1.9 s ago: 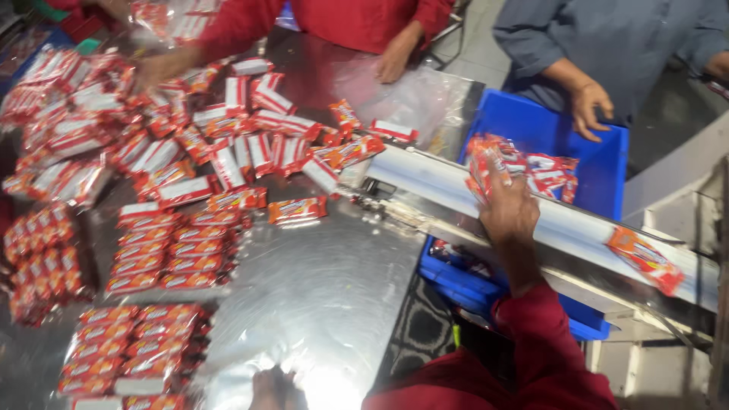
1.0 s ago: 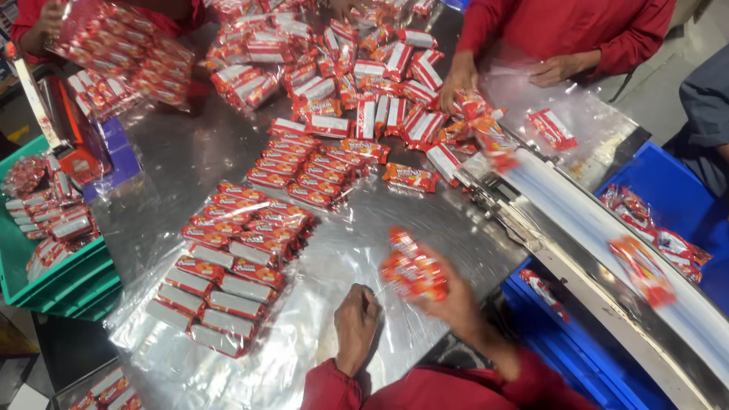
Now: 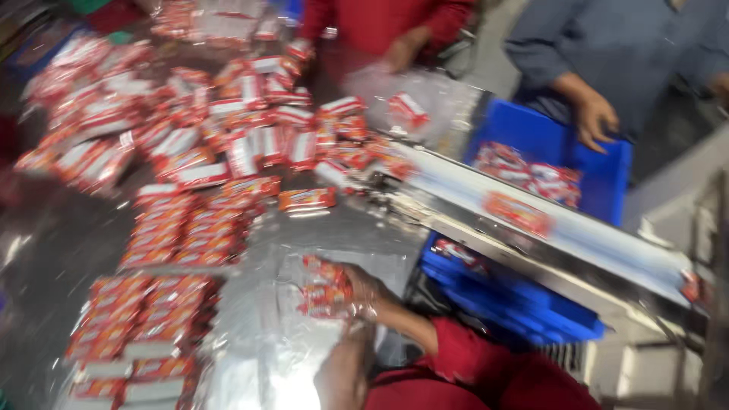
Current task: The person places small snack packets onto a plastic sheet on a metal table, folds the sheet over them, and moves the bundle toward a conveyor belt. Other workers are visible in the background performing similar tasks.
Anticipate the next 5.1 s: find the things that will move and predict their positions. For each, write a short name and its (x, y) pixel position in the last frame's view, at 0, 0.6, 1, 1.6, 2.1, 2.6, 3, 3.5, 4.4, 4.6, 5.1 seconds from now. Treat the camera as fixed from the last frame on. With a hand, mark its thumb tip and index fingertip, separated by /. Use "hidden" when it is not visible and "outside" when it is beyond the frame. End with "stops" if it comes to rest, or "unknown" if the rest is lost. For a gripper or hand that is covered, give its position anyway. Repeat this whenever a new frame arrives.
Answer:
clear plastic bag for snack packets: (336, 285) (353, 244) (357, 246) (354, 256) (330, 253) (341, 250) (342, 247) (328, 255) (323, 241) (333, 244) (323, 243)
bunch of red snack packets: (327, 288) (315, 224) (315, 224) (315, 224) (315, 224) (315, 224) (315, 224) (315, 224) (315, 224) (315, 224) (302, 216)
bunch of red snack packets: hidden (465, 158) (443, 167) (354, 259) (304, 255) (304, 255) (304, 255) (304, 255) (304, 255) (304, 255) (286, 246)
bunch of red snack packets: hidden hidden hidden hidden hidden (482, 189) (470, 181) (354, 248) (362, 235) (362, 235) (353, 230)
bunch of red snack packets: hidden hidden hidden hidden hidden hidden hidden hidden (440, 180) (391, 280) (350, 267)
left hand: (358, 357)/(362, 319) (363, 307)/(356, 288) (366, 305)/(369, 276) (384, 312)/(388, 270) (354, 314)/(347, 269) (357, 316)/(354, 271) (361, 318)/(358, 269) (370, 303)/(359, 263) (355, 296)/(346, 267) (361, 295)/(347, 264) (376, 311)/(367, 262)
right hand: (336, 290)/(330, 271) (448, 199)/(448, 168) (436, 209)/(446, 182) (373, 285)/(379, 250) (444, 246)/(441, 224) (477, 219)/(482, 195) (469, 221)/(474, 178) (364, 269)/(375, 234) (442, 208)/(448, 174) (396, 278)/(387, 258) (387, 287)/(381, 270)

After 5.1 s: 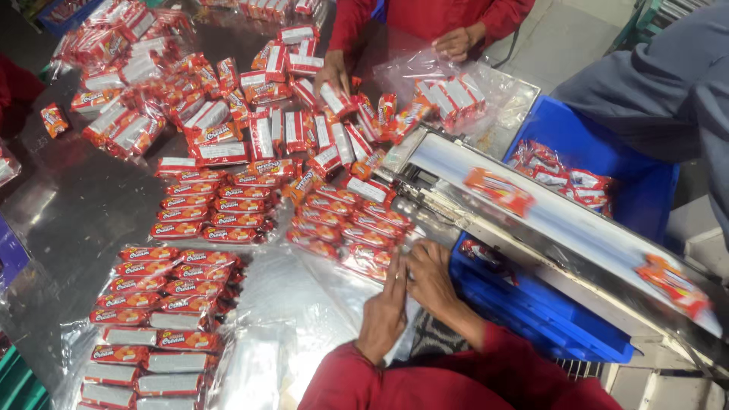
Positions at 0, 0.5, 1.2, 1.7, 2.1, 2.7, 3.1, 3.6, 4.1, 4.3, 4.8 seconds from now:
clear plastic bag for snack packets: (351, 237) (264, 211) stops
clear plastic bag for snack packets: hidden (352, 282) (363, 270) (366, 270) (343, 270) (330, 279) (338, 282) (352, 267) (361, 265) stops
bunch of red snack packets: hidden hidden (433, 145) (409, 171) (402, 228) (363, 259) (383, 292) (366, 257) (366, 257) (366, 257) (354, 234)
bunch of red snack packets: hidden hidden hidden hidden hidden hidden hidden hidden (354, 125) (352, 126) (363, 280)
left hand: (393, 308)/(389, 258) (406, 309)/(373, 271) (391, 308)/(383, 300) (382, 295)/(377, 291) (373, 292)/(370, 292) (323, 271)/(324, 267) (362, 304)/(350, 266) (367, 310)/(368, 292) (383, 316)/(377, 290) (379, 312)/(376, 286) (381, 318)/(373, 281)
right hand: (405, 285)/(401, 267) (347, 267)/(328, 233) (430, 175)/(436, 145) (403, 197)/(409, 152) (406, 253)/(405, 211) (367, 288)/(383, 239) (394, 299)/(390, 271) (397, 268)/(403, 249) (372, 148)/(374, 118) (368, 141)/(374, 120) (386, 283)/(382, 264)

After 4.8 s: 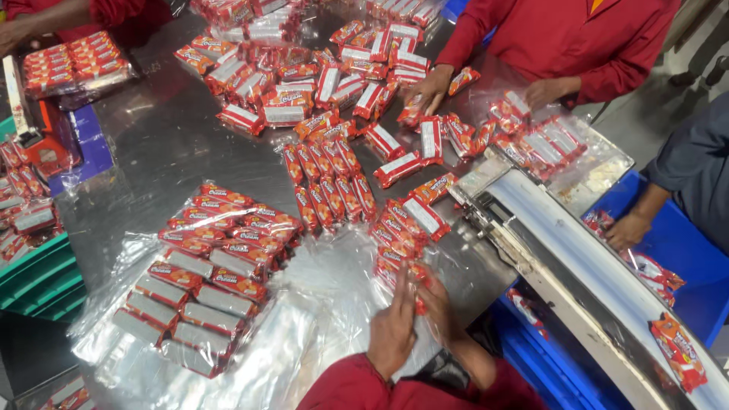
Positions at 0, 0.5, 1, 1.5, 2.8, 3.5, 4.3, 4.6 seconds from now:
clear plastic bag for snack packets: (393, 262) (340, 223) (337, 208) (331, 194) (345, 193) (350, 212) (347, 221) (335, 218)
bunch of red snack packets: (399, 233) (345, 202) (333, 187) stops
bunch of red snack packets: (404, 279) (323, 227) (312, 212) stops
bunch of red snack packets: hidden hidden (405, 215) (380, 137) (374, 215) stops
bunch of red snack packets: hidden hidden hidden hidden (437, 121) (400, 252) (387, 260) (385, 267)
left hand: (402, 322)/(406, 284) (391, 293)/(400, 252) (360, 285)/(359, 239) (362, 287)/(362, 242) (377, 260)/(375, 244) (373, 267)/(362, 238) (361, 269)/(348, 230) (368, 275)/(364, 242)
right hand: (415, 290)/(413, 271) (352, 250)/(346, 232) (416, 227)/(412, 201) (394, 177)/(389, 139) (417, 131)/(429, 106) (418, 251)/(409, 226) (385, 264)/(393, 243) (386, 263)/(398, 253)

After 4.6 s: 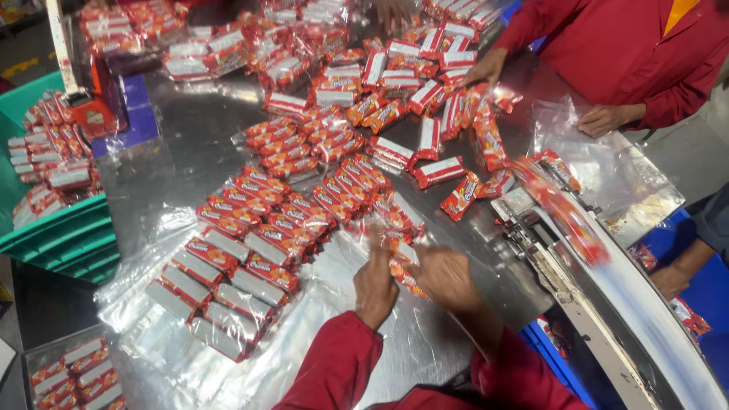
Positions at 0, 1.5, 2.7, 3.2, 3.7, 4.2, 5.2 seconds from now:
clear plastic bag for snack packets: (370, 211) (345, 159) stops
clear plastic bag for snack packets: hidden (396, 248) (403, 253) (371, 240) (419, 264) (418, 280) (469, 243)
bunch of red snack packets: hidden hidden (612, 241) (428, 255) (431, 282) (419, 285) (468, 241)
left hand: (387, 273)/(390, 239) (410, 282)/(410, 273) (415, 296)/(417, 290) (385, 258)/(386, 250) (408, 288)/(408, 237) (409, 309)/(424, 261) (449, 293)/(453, 276)
right hand: (408, 263)/(421, 255) (478, 242)/(495, 214) (576, 250)/(614, 217) (414, 286)/(447, 242) (438, 294)/(441, 263) (424, 302)/(430, 257) (452, 288)/(454, 257)

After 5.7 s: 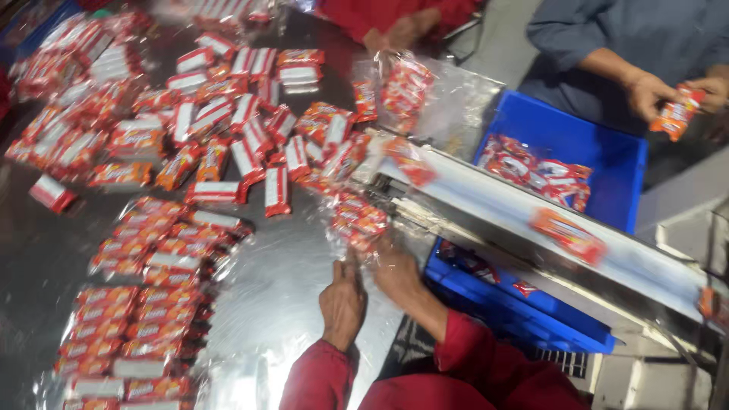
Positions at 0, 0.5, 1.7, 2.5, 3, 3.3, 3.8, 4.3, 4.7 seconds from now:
clear plastic bag for snack packets: (355, 225) (367, 246) (350, 256) (306, 271) (308, 260) (298, 255) (284, 256) (284, 261) (290, 260)
bunch of red snack packets: (355, 222) (287, 235) stops
bunch of red snack packets: hidden (368, 140) (350, 277) (274, 276) stops
bunch of red snack packets: hidden hidden hidden (432, 186) (457, 182) (407, 165) (326, 108) (277, 190) (290, 202)
left hand: (352, 286)/(348, 250) (352, 301)/(355, 265) (381, 322)/(376, 274) (341, 300)/(329, 256) (350, 297)/(341, 258) (329, 271)/(314, 237) (321, 285)/(297, 249) (324, 296)/(299, 255) (330, 318)/(307, 279)
right hand: (375, 266)/(376, 250) (376, 160)/(366, 130) (363, 298)/(364, 266) (426, 195)/(426, 168) (424, 196)/(431, 175) (401, 160)/(415, 136) (344, 141)/(347, 106) (324, 202)/(285, 173) (324, 226)/(297, 175)

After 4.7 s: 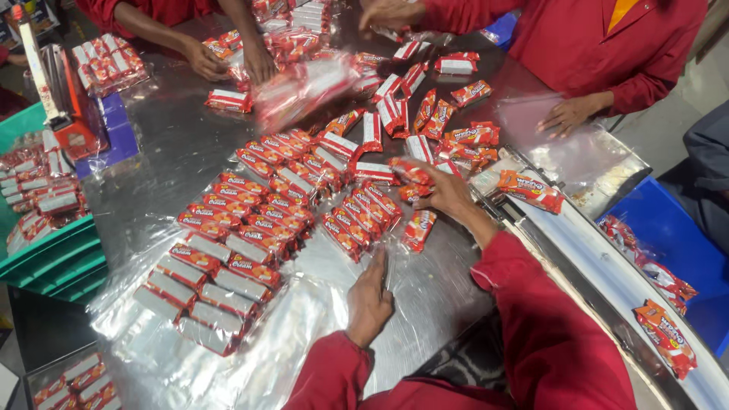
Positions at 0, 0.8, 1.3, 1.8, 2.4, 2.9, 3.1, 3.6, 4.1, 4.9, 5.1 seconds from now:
clear plastic bag for snack packets: (374, 228) (366, 230) (380, 224) (382, 232) (373, 238) (370, 240) (372, 242) (371, 210) (236, 127) stops
bunch of red snack packets: (412, 177) (401, 236) (401, 236) (401, 236) (401, 236) (393, 247) (398, 249) hidden hidden hidden hidden
bunch of red snack packets: hidden (427, 216) (377, 166) (431, 288) (408, 282) (396, 282) (383, 276) hidden hidden hidden hidden
plastic bundle of red snack packets: (245, 216) (245, 216) (245, 216) (245, 216) (245, 216) (245, 216) (245, 216) (245, 216) (245, 216) (178, 181) (186, 167)
plastic bundle of white-backed snack packets: (205, 290) (205, 290) (205, 290) (205, 290) (205, 290) (205, 290) (205, 290) (213, 285) (226, 294) (248, 267) (248, 267)
left hand: (384, 295)/(382, 250) (384, 282)/(386, 245) (400, 300)/(408, 264) (398, 301)/(389, 251) (395, 302)/(399, 255) (395, 319)/(401, 270) (400, 325)/(409, 274) (323, 264)/(311, 245) (282, 326)/(246, 277) (185, 221)/(123, 214) (167, 198)/(146, 168)
right hand: (413, 213)/(413, 159) (420, 241)/(431, 214) (393, 177)/(381, 149) (440, 282)/(436, 270) (424, 300)/(427, 271) (421, 306)/(414, 276) (416, 296)/(416, 275) (397, 241)/(407, 231) (314, 241)/(308, 210) (316, 271)/(315, 232) (322, 277)/(319, 246)

